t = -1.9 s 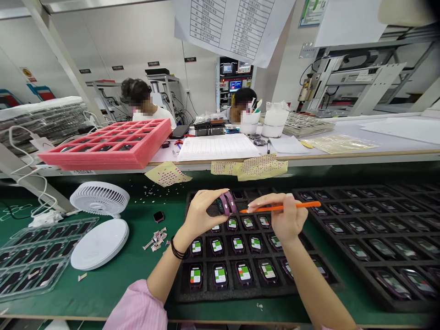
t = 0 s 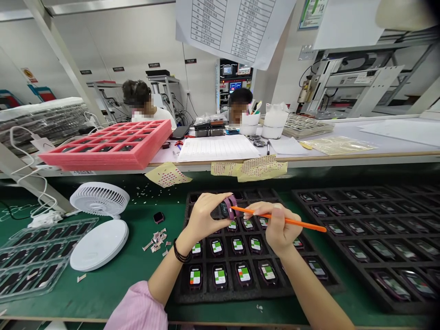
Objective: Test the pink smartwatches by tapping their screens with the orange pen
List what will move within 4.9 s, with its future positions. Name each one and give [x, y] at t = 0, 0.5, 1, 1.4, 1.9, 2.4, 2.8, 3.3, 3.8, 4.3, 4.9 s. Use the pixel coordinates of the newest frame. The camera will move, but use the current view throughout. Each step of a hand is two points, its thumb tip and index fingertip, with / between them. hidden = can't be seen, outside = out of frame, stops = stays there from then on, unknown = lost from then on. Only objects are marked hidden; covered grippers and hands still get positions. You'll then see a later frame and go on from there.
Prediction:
orange pen: [278, 218] [279, 216] [244, 199] [244, 197] [246, 197] [251, 195] [247, 198] [263, 194] [273, 188] [281, 184] [220, 213]
pink smartwatch: [226, 209] [226, 208] [219, 204] [220, 201] [221, 198] [202, 185] [223, 198] [250, 196] [250, 194] stops
pink smartwatch: [232, 204] [232, 204] [229, 198] [229, 197] [231, 196] [235, 194] [234, 199] [254, 200] [259, 193] [270, 193] [268, 194]
left hand: [230, 215]/[233, 195] [228, 213]/[231, 194] [228, 208]/[228, 190] [231, 207]/[228, 190] [229, 206]/[224, 189] [211, 193]/[198, 177] [228, 207]/[223, 190] [223, 204]/[220, 182] [215, 204]/[216, 187] [216, 204]/[219, 191] [195, 234]/[197, 224]
right hand: [271, 209]/[253, 216] [275, 206]/[254, 211] [224, 212]/[243, 206] [231, 204]/[247, 204] [230, 202]/[247, 205] [236, 195]/[251, 202] [233, 196]/[246, 206] [244, 198]/[260, 200] [254, 189]/[263, 190] [266, 189]/[271, 190] [216, 227]/[212, 223]

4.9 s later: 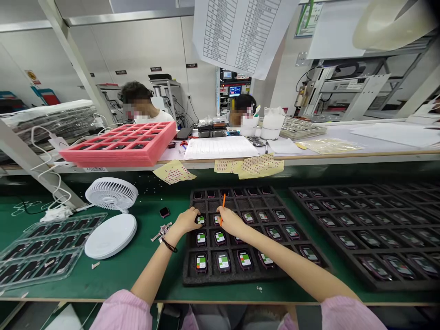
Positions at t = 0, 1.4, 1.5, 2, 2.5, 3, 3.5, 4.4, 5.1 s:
orange pen: [223, 206] [232, 191] [235, 190] [263, 177] [272, 173] [275, 172] [260, 175] [271, 171] [257, 173]
pink smartwatch: [200, 220] [211, 181] [213, 182] [203, 178] [192, 175] [193, 175] [203, 179] stops
pink smartwatch: [217, 219] [224, 189] [228, 191] [252, 177] [265, 171] [266, 171] [252, 178] [263, 174] [249, 178]
left hand: [200, 225]/[201, 217] [217, 184]/[209, 172] [218, 183]/[212, 174] [209, 181]/[202, 171] [199, 180]/[192, 167] [196, 176]/[192, 168] [203, 178]/[203, 172] [204, 177]/[203, 172] [207, 176]/[204, 171]
right hand: [219, 218]/[215, 215] [225, 184]/[222, 184] [226, 187]/[225, 185] [248, 182]/[250, 170] [260, 177]/[263, 165] [261, 175]/[264, 164] [253, 175]/[251, 170] [264, 170]/[261, 167] [252, 172]/[247, 170]

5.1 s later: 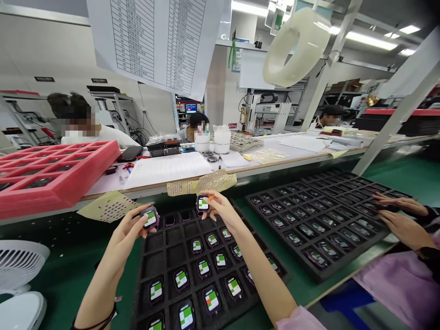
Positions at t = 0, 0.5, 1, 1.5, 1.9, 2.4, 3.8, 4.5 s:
orange pen: [210, 197] [206, 204] [199, 214] [202, 212] [198, 214] [199, 213] [197, 215] [200, 212]
pink smartwatch: [149, 217] [159, 220] [165, 226] [165, 226] [165, 226] [161, 226] [160, 224] [162, 228]
pink smartwatch: [203, 204] [196, 209] [189, 218] [191, 219] [188, 218] [191, 218] [186, 222] [192, 222]
left hand: [149, 214]/[150, 205] [163, 222]/[161, 211] [168, 225]/[169, 216] [165, 222]/[168, 216] [163, 221]/[168, 215] [163, 240]/[164, 209] [161, 221]/[163, 211] [163, 222]/[165, 217]
right hand: [204, 198]/[200, 194] [196, 211]/[193, 200] [192, 216]/[186, 208] [193, 211]/[188, 210] [190, 217]/[185, 209] [190, 216]/[187, 209] [187, 222]/[184, 212] [189, 216]/[187, 214]

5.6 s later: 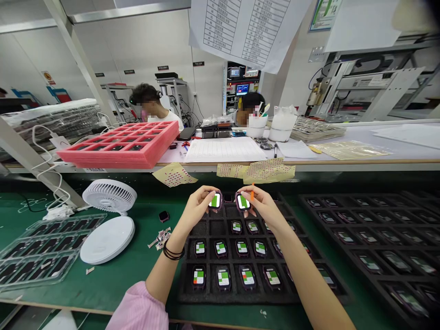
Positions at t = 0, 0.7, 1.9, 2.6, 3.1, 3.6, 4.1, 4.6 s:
orange pen: [252, 194] [249, 193] [252, 194] [248, 193] [249, 193] [245, 198] [243, 206] [240, 205]
pink smartwatch: [215, 200] [217, 196] [215, 196] [215, 196] [215, 195] [226, 208] [225, 215] [225, 215]
pink smartwatch: [243, 201] [238, 199] [245, 200] [238, 196] [238, 196] [233, 207] [236, 212] [235, 211]
left hand: [217, 192]/[219, 192] [222, 202]/[221, 185] [223, 201]/[220, 188] [220, 197]/[218, 186] [220, 198]/[218, 186] [229, 214]/[235, 199] [232, 219]/[239, 202] [232, 220]/[240, 203]
right hand: [241, 193]/[237, 193] [236, 206]/[235, 191] [239, 195]/[240, 193] [240, 198]/[236, 187] [241, 199]/[236, 186] [235, 202]/[229, 195] [235, 217]/[227, 203] [232, 223]/[225, 202]

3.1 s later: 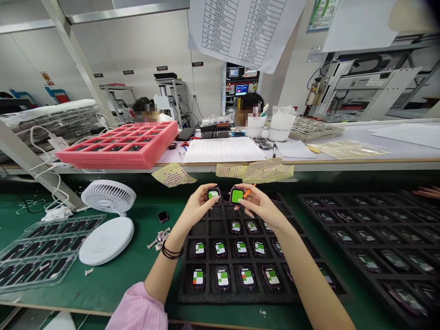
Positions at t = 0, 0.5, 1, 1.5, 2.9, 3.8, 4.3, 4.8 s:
orange pen: [247, 192] [244, 198] [241, 206] [239, 205] [285, 218] [282, 219] [279, 217] [246, 202]
pink smartwatch: [214, 195] [225, 208] [224, 215] [223, 215] [223, 211] stops
pink smartwatch: [237, 196] [232, 207] [235, 212] [234, 211] [232, 208] [233, 208] [232, 206] [232, 204]
left hand: [219, 199]/[217, 186] [228, 214]/[234, 199] [231, 219]/[238, 202] [231, 220]/[239, 203] [227, 219]/[231, 197] [227, 218]/[232, 198] [228, 217]/[232, 197] [232, 214]/[231, 197]
right hand: [240, 199]/[235, 186] [234, 202]/[228, 195] [234, 217]/[226, 203] [230, 223]/[224, 202] [285, 215]/[260, 219] [273, 214]/[255, 220] [270, 212]/[254, 219] [227, 211]/[244, 209]

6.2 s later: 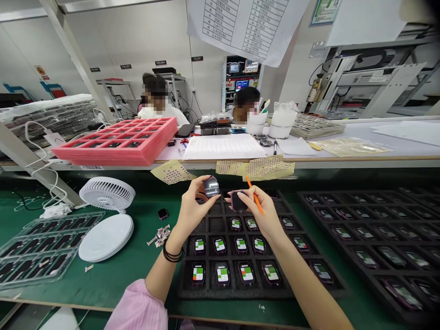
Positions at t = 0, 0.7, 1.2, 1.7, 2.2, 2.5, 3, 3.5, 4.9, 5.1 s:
orange pen: [254, 195] [231, 200] [221, 198] [228, 197] [226, 190] [213, 181] [202, 178] [206, 184] [220, 188] [219, 189]
pink smartwatch: [211, 187] [199, 207] hidden hidden hidden hidden hidden hidden hidden hidden
pink smartwatch: [239, 201] [223, 206] [212, 206] [216, 208] stops
black and silver marker: [275, 148] [275, 148] [275, 148] [275, 148] [275, 148] [275, 148] [271, 140] [297, 124] [308, 128] [308, 127]
left hand: [217, 196]/[210, 178] [202, 214]/[201, 206] [209, 200]/[208, 210] [215, 211]/[219, 207] [224, 203]/[222, 210] [211, 193]/[213, 198] [198, 193]/[202, 198] [201, 194]/[208, 195] [214, 198]/[218, 199] [214, 198]/[219, 198]
right hand: [240, 193]/[252, 201] [219, 203]/[227, 203] [215, 207]/[215, 204] [221, 205]/[222, 203] [222, 204]/[214, 190] [255, 156]/[251, 149] [271, 145]/[268, 142] [294, 120]/[297, 121] [291, 136]/[292, 138] [291, 135]/[292, 138]

